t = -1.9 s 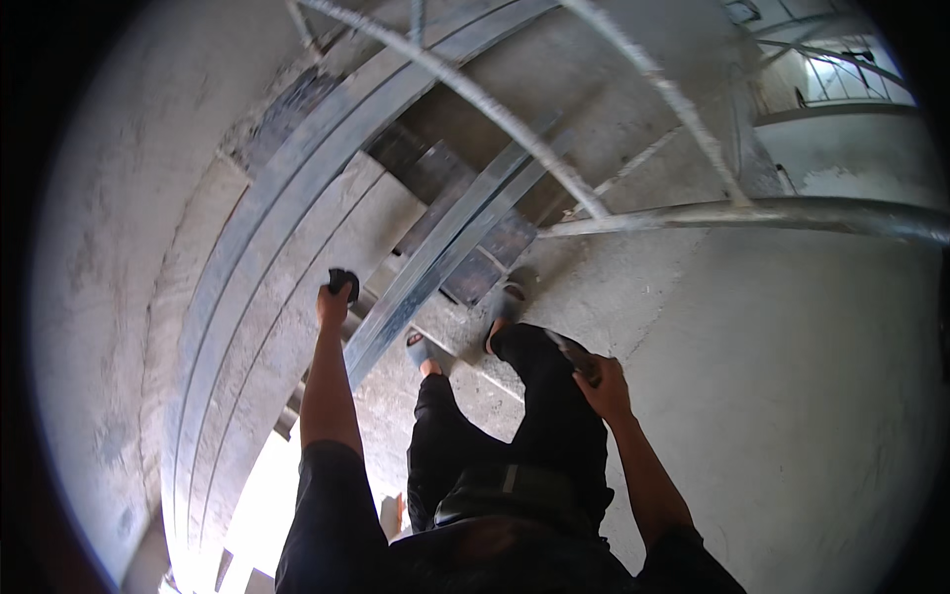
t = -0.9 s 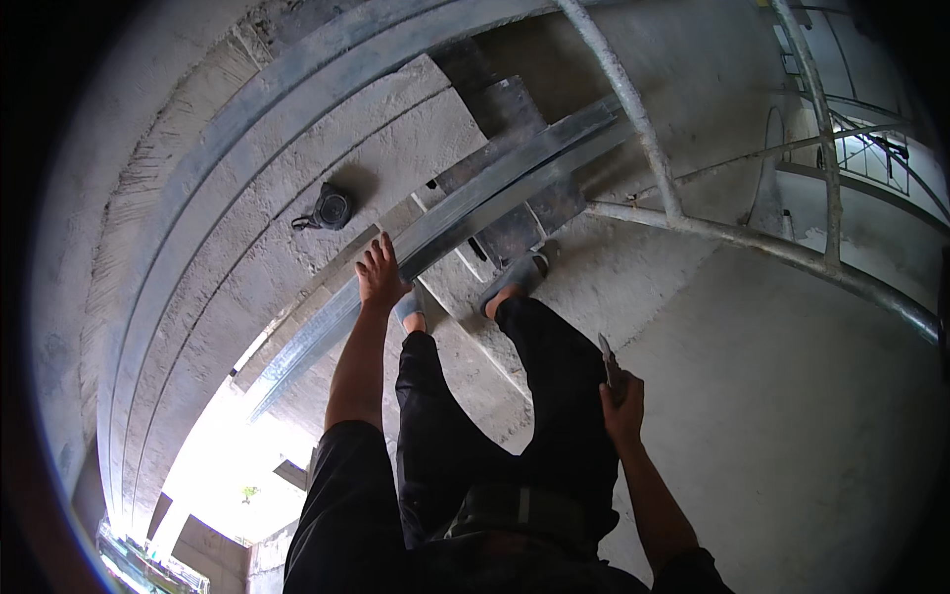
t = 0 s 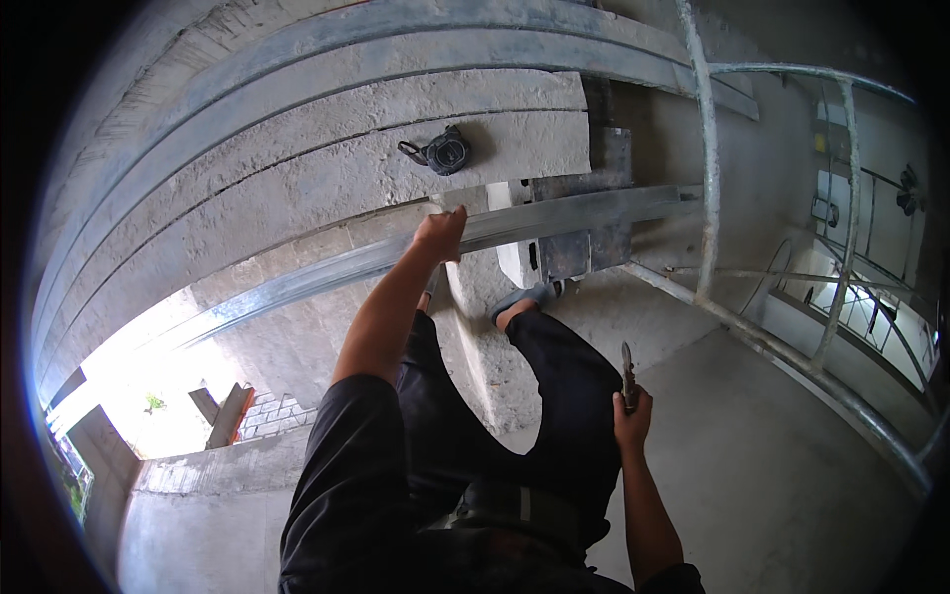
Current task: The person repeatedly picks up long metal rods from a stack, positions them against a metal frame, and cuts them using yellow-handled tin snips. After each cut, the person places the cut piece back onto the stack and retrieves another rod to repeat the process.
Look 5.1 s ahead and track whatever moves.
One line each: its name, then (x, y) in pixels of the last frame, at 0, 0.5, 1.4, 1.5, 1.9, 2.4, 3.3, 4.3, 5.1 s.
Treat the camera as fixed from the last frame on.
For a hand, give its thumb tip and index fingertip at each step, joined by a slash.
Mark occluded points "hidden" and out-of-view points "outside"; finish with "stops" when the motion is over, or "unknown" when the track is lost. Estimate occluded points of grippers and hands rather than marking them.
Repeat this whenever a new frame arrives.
yellow-handled tin snips: (628, 379) (633, 374) (665, 372) (662, 375) (663, 371) (707, 383) outside outside (768, 543)
long galvanized metal channel: (401, 249) (376, 257) (410, 238) (414, 233) (422, 232) (426, 239) outside outside outside
left hand: (457, 258)/(456, 220) (350, 282)/(344, 236) (420, 251)/(416, 218) (407, 248)/(404, 219) (398, 234)/(406, 208) (422, 248)/(416, 219) outside outside outside
right hand: (617, 396)/(634, 388) (621, 390)/(639, 381) (652, 394)/(662, 384) (653, 398)/(664, 386) (655, 391)/(664, 380) (685, 403)/(689, 404) outside/(710, 592) outside (777, 551)/(779, 532)

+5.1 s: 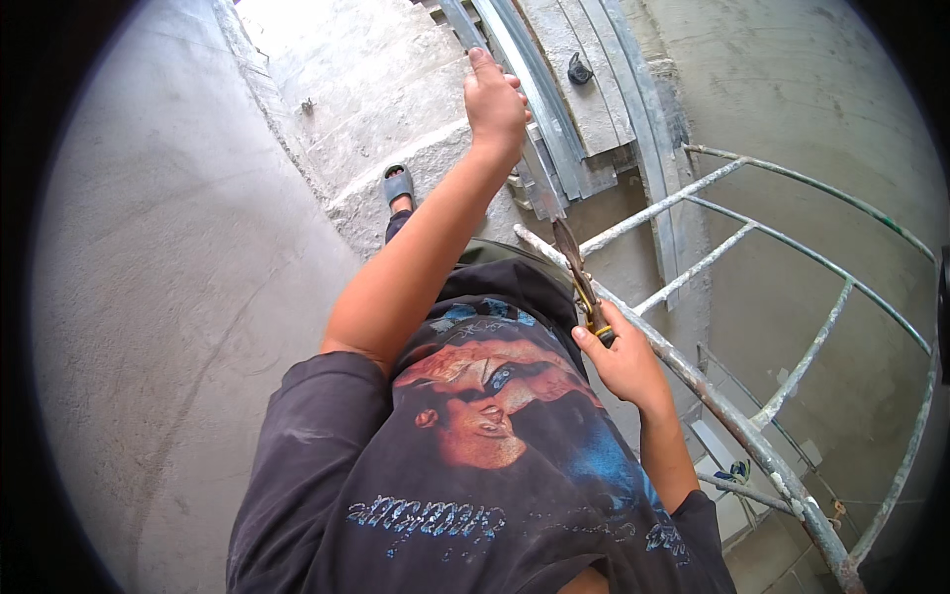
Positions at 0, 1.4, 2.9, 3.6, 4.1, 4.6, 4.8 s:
yellow-handled tin snips: (582, 282) (560, 281) (568, 269) (570, 269) (573, 270) (579, 328) (577, 344)
long galvanized metal channel: (487, 67) (454, 58) (467, 68) (466, 63) (467, 59) (487, 78) (515, 43)
left hand: (471, 48)/(504, 69) (449, 64)/(480, 85) (466, 65)/(483, 87) (464, 64)/(487, 89) (469, 61)/(491, 86) (477, 67)/(499, 93) (526, 49)/(530, 77)
right hand: (578, 331)/(587, 308) (553, 323)/(566, 313) (561, 293)/(588, 307) (564, 299)/(596, 299) (573, 295)/(598, 306) (582, 391)/(596, 354) (559, 395)/(603, 344)

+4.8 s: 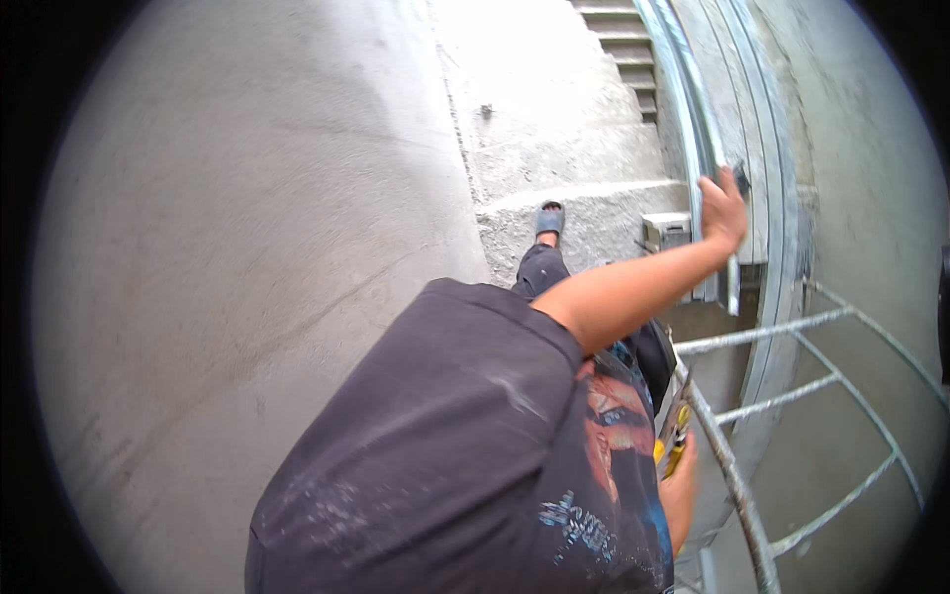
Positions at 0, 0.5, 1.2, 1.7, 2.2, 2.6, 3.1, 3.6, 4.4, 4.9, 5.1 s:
yellow-handled tin snips: (674, 423) (711, 417) (703, 369) (701, 365) (692, 365) (694, 361) (692, 362) (695, 383) (702, 366) stops
long galvanized metal channel: (717, 151) (721, 148) (701, 151) (699, 152) (695, 153) (693, 150) (691, 152) (698, 166) (686, 167) stops
left hand: (726, 163)/(718, 185) (730, 148)/(721, 173) (708, 154)/(700, 181) (706, 155)/(701, 179) (699, 157)/(699, 186) (700, 156)/(697, 176) (696, 157)/(696, 178) (705, 163)/(717, 182) (691, 165)/(704, 183) unknown
right hand: (644, 459)/(692, 431) (678, 446)/(694, 421) (681, 398)/(704, 378) (680, 397)/(711, 372) (672, 392)/(691, 375) (678, 382)/(688, 377) (673, 380)/(676, 394) (676, 415)/(685, 406) (684, 399)/(695, 388) (686, 398)/(695, 394) (683, 396)/(691, 396)

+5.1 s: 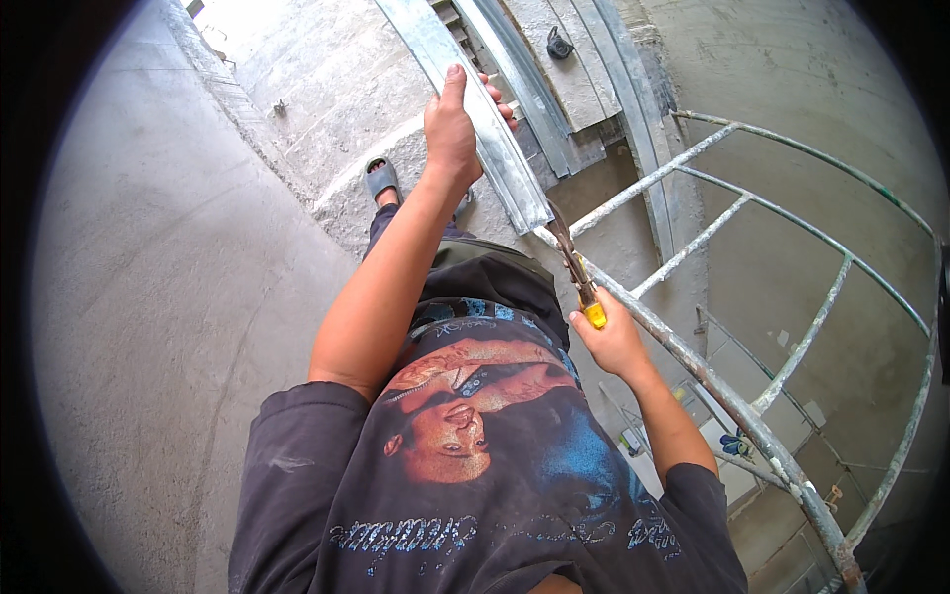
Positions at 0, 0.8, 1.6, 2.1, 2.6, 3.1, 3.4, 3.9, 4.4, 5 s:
yellow-handled tin snips: (576, 270) (552, 293) (529, 293) (550, 264) (547, 244) (552, 228) (568, 202) (621, 169) (551, 253) (501, 261)
long galvanized metal channel: (450, 74) (387, 70) (367, 81) (363, 66) (380, 55) (381, 46) (389, 49) (467, 28) outside outside
left hand: (454, 69)/(483, 80) (379, 63)/(424, 66) (340, 80)/(387, 82) (358, 75)/(403, 80) (400, 54)/(437, 66) (427, 38)/(453, 51) (446, 30)/(467, 44) (520, 27)/(534, 42) (573, 39)/(571, 45) (515, 66)/(492, 61)
right hand: (574, 313)/(584, 306) (560, 347)/(556, 325) (541, 346)/(551, 338) (560, 320)/(567, 303) (560, 284)/(594, 242) (563, 282)/(555, 270) (579, 247)/(609, 206) (614, 204)/(625, 192) (548, 274)/(557, 279) (497, 273)/(501, 285)

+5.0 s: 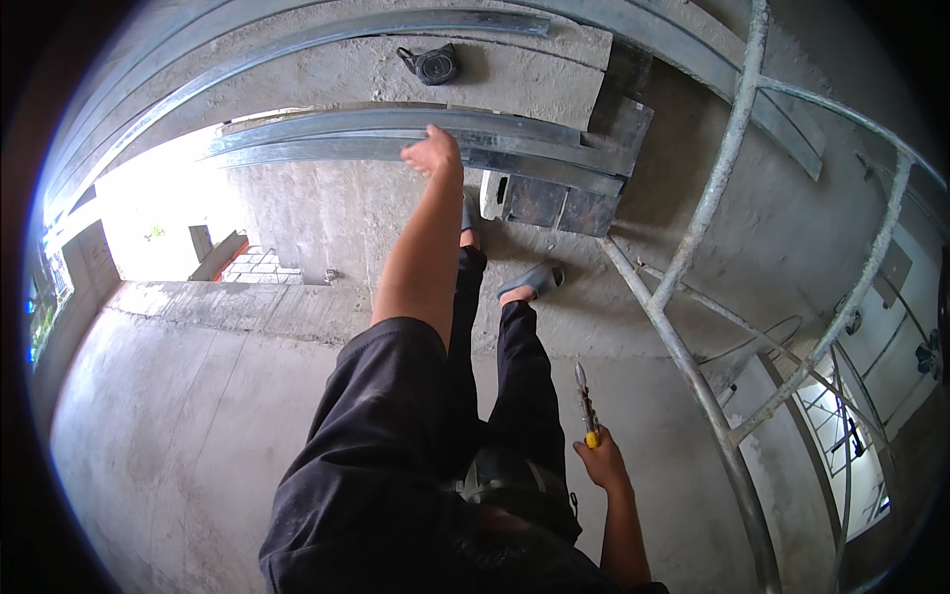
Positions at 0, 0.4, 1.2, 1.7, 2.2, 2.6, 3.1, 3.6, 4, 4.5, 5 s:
yellow-handled tin snips: (586, 408) (590, 411) (619, 419) (657, 401) (665, 394) (627, 414) (589, 411) (610, 418) (645, 405) (664, 430) (598, 560)
long galvanized metal channel: (401, 151) (429, 155) (402, 185) (348, 257) (375, 207) (403, 180) (407, 144) stops
long galvanized metal channel: (378, 120) (378, 120) (378, 120) (378, 120) (378, 120) (378, 120) (334, 61) (344, 113) (346, 148) (289, 243) (255, 326)
left hand: (431, 126)/(407, 149) (472, 140)/(435, 167) (466, 158)/(447, 177) (424, 271)/(426, 263) (441, 227)/(440, 227) (470, 185)/(468, 185) (506, 57)/(505, 71) (514, 100)/(509, 96) (451, 340)/(463, 249) (340, 477)/(356, 412) (339, 528)/(381, 505)
right hand: (579, 445)/(595, 434) (579, 447)/(596, 434) (603, 455)/(616, 447) (656, 433)/(663, 420) (657, 426)/(671, 409) (616, 447)/(629, 441) (577, 444)/(597, 431) (589, 448)/(598, 447) (632, 432)/(637, 422) (643, 453)/(650, 440) (602, 563)/(619, 545)

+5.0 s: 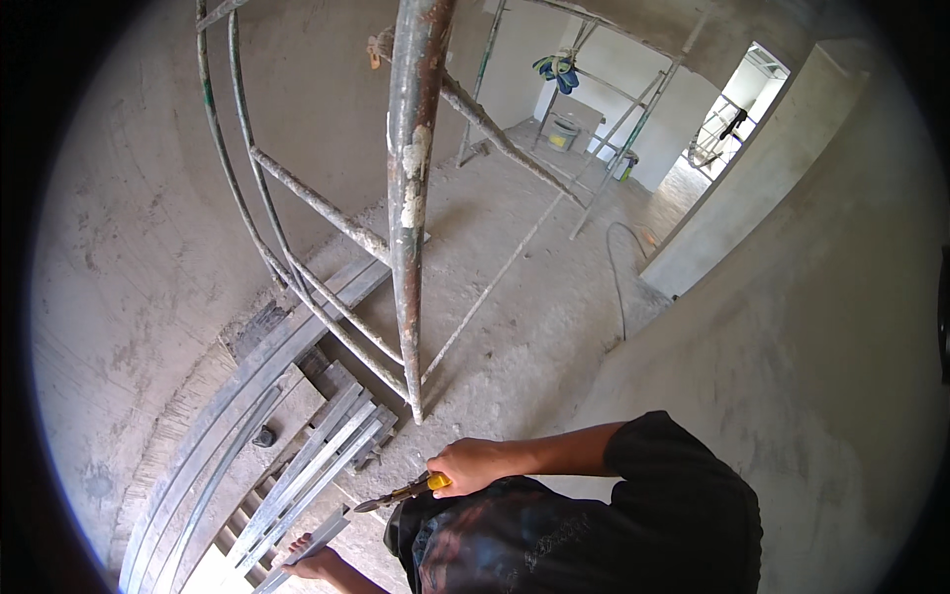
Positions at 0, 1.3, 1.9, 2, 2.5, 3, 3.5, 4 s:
yellow-handled tin snips: (407, 492) (385, 474) (404, 462) (402, 468) (393, 470) (398, 471) (404, 478) (405, 478)
long galvanized metal channel: (278, 578) (306, 552) (313, 547) (314, 545) stops
left hand: (274, 569)/(286, 547) (285, 568)/(295, 551) stops
right hand: (439, 495)/(443, 476) (418, 488)/(401, 454) (429, 467)/(411, 439) (428, 473)/(409, 444) (419, 480)/(400, 452) (425, 479)/(416, 456) (431, 488)/(407, 459) (430, 486)/(418, 465)

